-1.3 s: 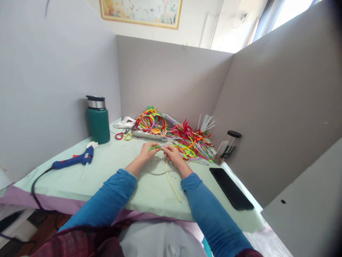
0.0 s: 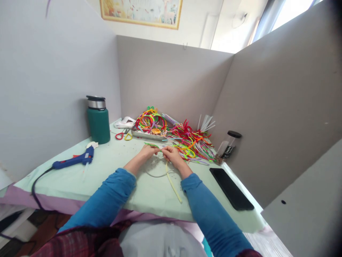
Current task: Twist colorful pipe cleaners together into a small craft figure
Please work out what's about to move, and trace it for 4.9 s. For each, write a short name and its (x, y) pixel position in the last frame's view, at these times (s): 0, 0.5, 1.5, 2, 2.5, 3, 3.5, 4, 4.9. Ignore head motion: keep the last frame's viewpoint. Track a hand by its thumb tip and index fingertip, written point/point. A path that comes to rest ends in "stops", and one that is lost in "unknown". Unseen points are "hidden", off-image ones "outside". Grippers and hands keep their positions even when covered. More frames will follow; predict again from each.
green pipe cleaner: (153, 146) (154, 144) (158, 146) (157, 149) (157, 153) stops

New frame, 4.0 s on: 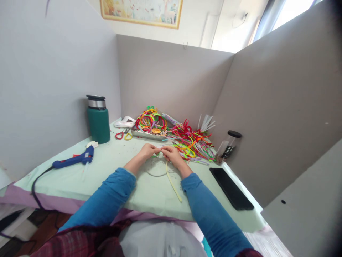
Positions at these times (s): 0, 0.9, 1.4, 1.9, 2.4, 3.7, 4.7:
green pipe cleaner: (157, 156) (158, 154) (159, 153) (159, 153) (159, 146) stops

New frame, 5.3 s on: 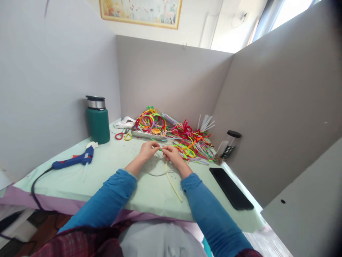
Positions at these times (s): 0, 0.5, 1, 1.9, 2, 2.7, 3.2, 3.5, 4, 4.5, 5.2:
green pipe cleaner: (158, 147) (160, 144) (160, 151) (160, 151) (160, 151) (161, 149) (159, 155) (158, 155) (158, 155) (158, 155) (159, 152)

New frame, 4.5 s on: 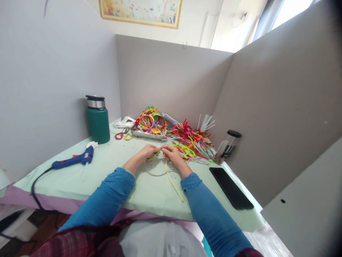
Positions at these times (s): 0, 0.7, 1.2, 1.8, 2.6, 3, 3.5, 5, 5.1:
green pipe cleaner: (158, 154) (159, 152) (159, 150) (158, 149) (157, 146) (157, 144) (156, 143) (159, 145) (159, 145)
left hand: (164, 148)/(157, 154) (160, 152)/(160, 153) (161, 151)/(160, 149) (161, 150)/(160, 149) (161, 148)/(159, 152) (162, 149)/(158, 153) (162, 146)/(158, 152) (161, 147)/(160, 147) (160, 147)/(160, 147)

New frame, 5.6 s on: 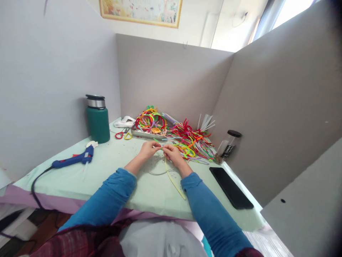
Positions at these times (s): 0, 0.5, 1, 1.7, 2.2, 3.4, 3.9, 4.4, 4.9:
green pipe cleaner: (158, 143) (161, 150) (161, 151) (160, 153) (159, 153) (159, 154) (159, 153) stops
left hand: (160, 148)/(160, 147) (161, 148)/(161, 148) (161, 150)/(161, 149) (160, 150)/(160, 151) (161, 149)/(160, 152) (163, 149)/(156, 155) (163, 146)/(158, 153) stops

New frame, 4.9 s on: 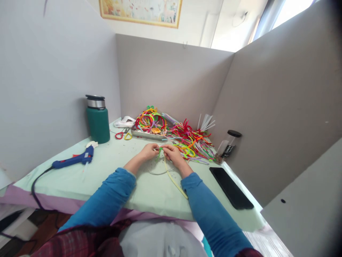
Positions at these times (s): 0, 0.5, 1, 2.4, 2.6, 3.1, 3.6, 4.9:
green pipe cleaner: (159, 151) (160, 151) (160, 150) (159, 147) (158, 146) (158, 146) (158, 144) (159, 149)

